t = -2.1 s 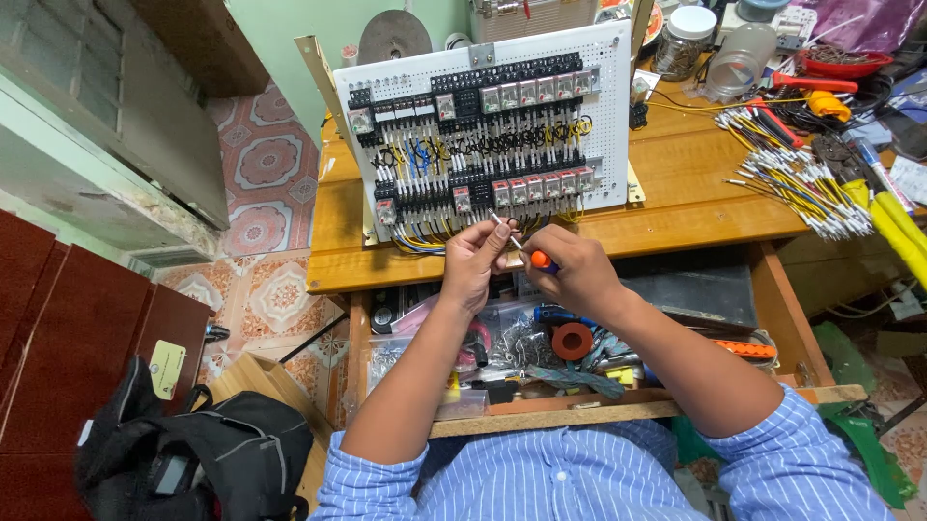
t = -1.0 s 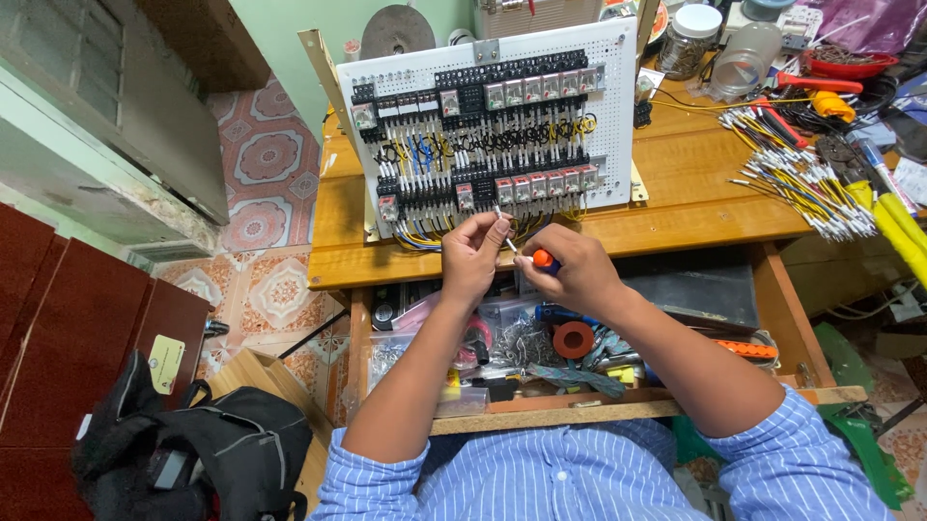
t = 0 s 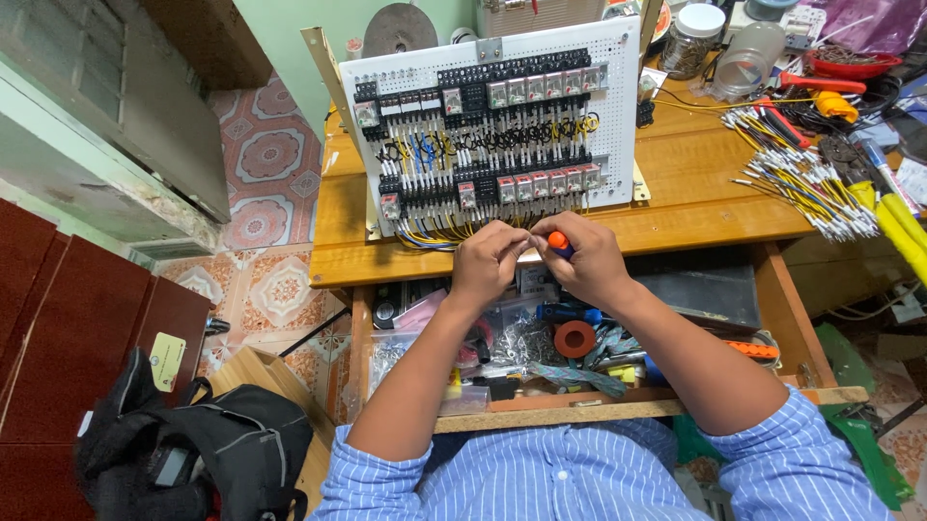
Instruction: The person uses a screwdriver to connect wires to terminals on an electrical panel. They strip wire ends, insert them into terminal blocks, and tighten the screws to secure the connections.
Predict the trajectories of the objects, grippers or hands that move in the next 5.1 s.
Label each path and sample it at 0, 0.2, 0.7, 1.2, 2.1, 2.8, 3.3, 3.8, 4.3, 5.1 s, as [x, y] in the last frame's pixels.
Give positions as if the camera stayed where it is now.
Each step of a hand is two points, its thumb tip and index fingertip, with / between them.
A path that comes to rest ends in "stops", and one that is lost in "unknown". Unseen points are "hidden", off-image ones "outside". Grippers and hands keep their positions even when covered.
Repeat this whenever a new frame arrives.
orange and blue screwdriver: [561, 245] [562, 243] [570, 236] [560, 241] [567, 234] stops

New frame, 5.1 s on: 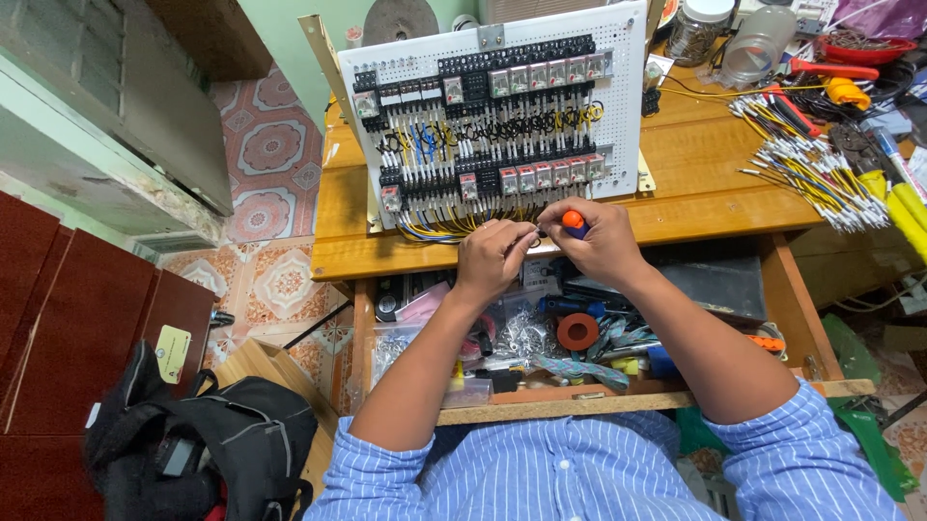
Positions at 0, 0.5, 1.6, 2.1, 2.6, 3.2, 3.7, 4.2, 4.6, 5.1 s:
short black wire with white ends: [539, 234] [539, 234] [537, 238] [527, 231] [528, 233] [445, 136] [464, 134] [478, 133] [466, 135] [477, 129]
left hand: [533, 232]/[535, 231] [535, 234]/[535, 230] [531, 239]/[533, 231] [525, 224]/[524, 220] [526, 225]/[523, 224] [449, 139]/[452, 147] outside [484, 141]/[480, 144] [471, 140]/[467, 142] [479, 139]/[477, 141]

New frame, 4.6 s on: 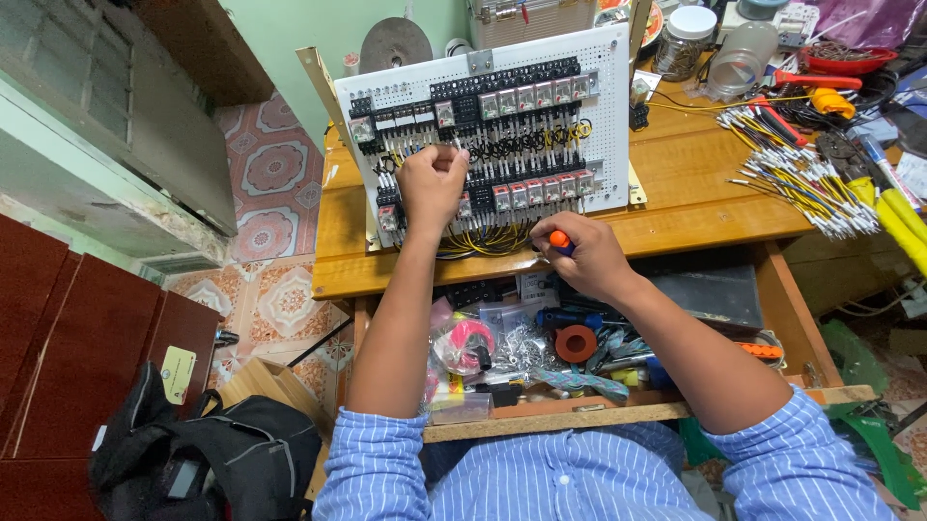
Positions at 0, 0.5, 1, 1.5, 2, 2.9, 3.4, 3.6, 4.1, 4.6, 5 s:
orange and blue screwdriver: [561, 243] [559, 242] [558, 243] [556, 242] [555, 243] [575, 191] [524, 138] [514, 142] [504, 130] [495, 136] [490, 140]
right hand: [541, 244]/[536, 237] [539, 244]/[534, 238] [539, 244]/[534, 237] [536, 244]/[531, 236] [535, 245]/[530, 238] [537, 204]/[546, 186] [518, 143]/[520, 131] [506, 146]/[509, 137] [498, 134]/[500, 128] [486, 139]/[486, 130] [484, 144]/[479, 134]

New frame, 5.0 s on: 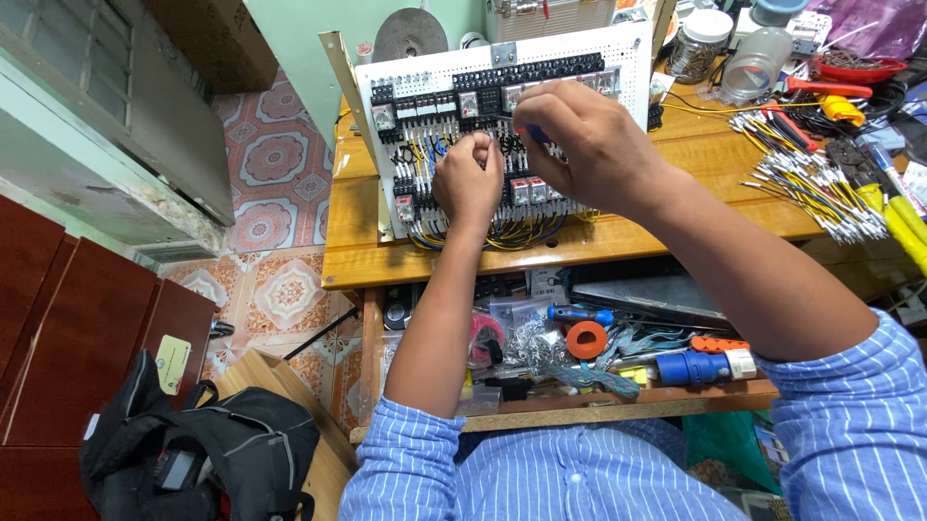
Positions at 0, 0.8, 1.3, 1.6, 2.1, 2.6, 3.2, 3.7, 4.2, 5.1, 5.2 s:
orange and blue screwdriver: [533, 130] hidden hidden hidden hidden [501, 122] hidden hidden [519, 116] hidden hidden
right hand: [525, 134]/[523, 123] [480, 140]/[480, 107] [481, 124]/[510, 124] [491, 124]/[505, 118] [496, 125]/[512, 105] [492, 141]/[490, 134] [507, 117]/[510, 109] [505, 126]/[511, 118] [497, 146]/[494, 128] [498, 141]/[506, 126] [497, 144]/[502, 126]

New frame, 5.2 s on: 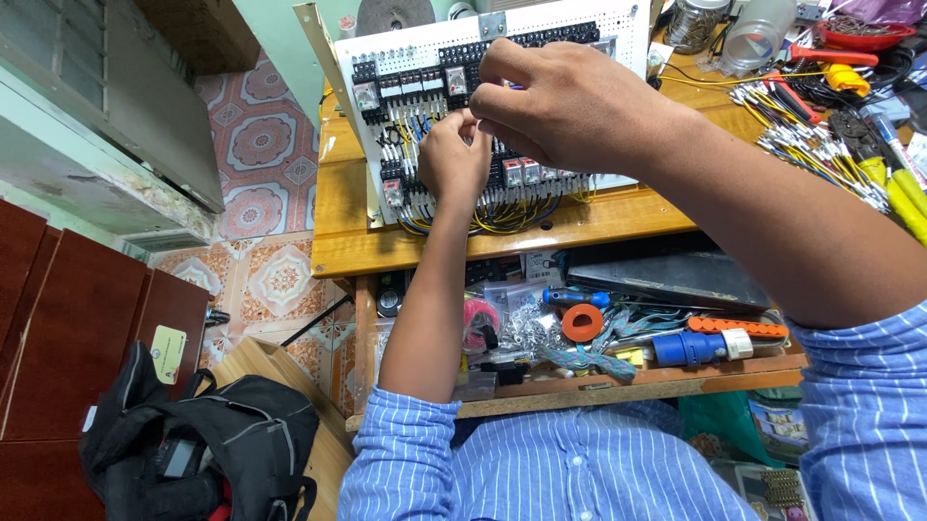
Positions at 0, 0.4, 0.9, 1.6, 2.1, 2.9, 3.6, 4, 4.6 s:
orange and blue screwdriver: hidden hidden hidden [506, 92] hidden hidden hidden hidden [528, 106]
left hand: [479, 123]/[485, 131] [481, 118]/[484, 134] [479, 122]/[485, 128] [481, 117]/[482, 133] [477, 118]/[479, 117] stops
right hand: [484, 123]/[488, 104] [494, 125]/[480, 112] [486, 115]/[495, 104] [495, 121]/[475, 104] [515, 117]/[490, 101] [460, 109]/[497, 81] [485, 109]/[463, 60] [486, 98]/[476, 78] [500, 101]/[526, 89]

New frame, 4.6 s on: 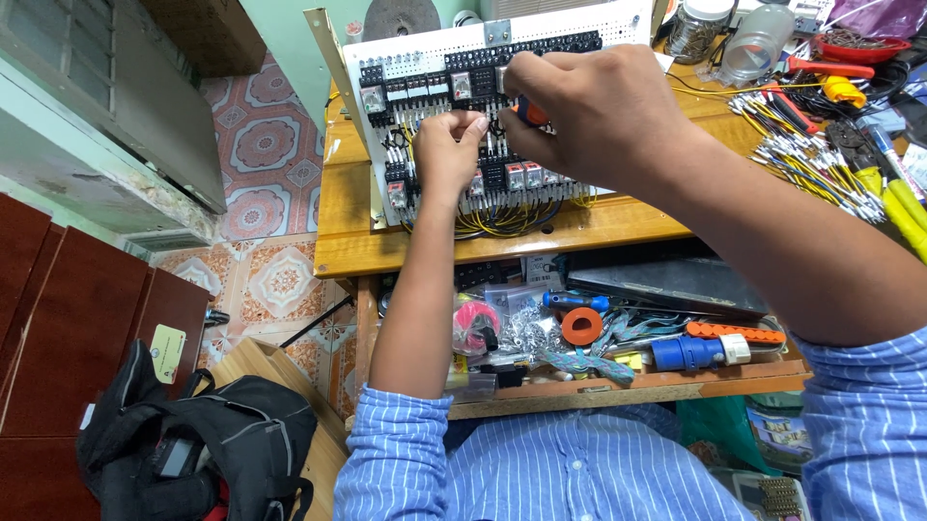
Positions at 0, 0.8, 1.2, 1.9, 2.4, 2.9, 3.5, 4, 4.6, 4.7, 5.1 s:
orange and blue screwdriver: [532, 111] [531, 158] [512, 177] [501, 181] [517, 183] hidden hidden hidden hidden hidden hidden
left hand: [484, 121]/[482, 120] [492, 139]/[483, 123] [485, 144]/[482, 123] [482, 147]/[484, 132] [487, 144]/[478, 119] [489, 137]/[479, 120] [492, 142]/[485, 121] [494, 143]/[485, 118] [492, 138]/[483, 120] stops
right hand: [504, 106]/[530, 95] [509, 150]/[534, 148] [504, 181]/[517, 171] [502, 195]/[487, 185] [514, 199]/[499, 196] [530, 153]/[533, 144] [545, 158]/[545, 147] stops

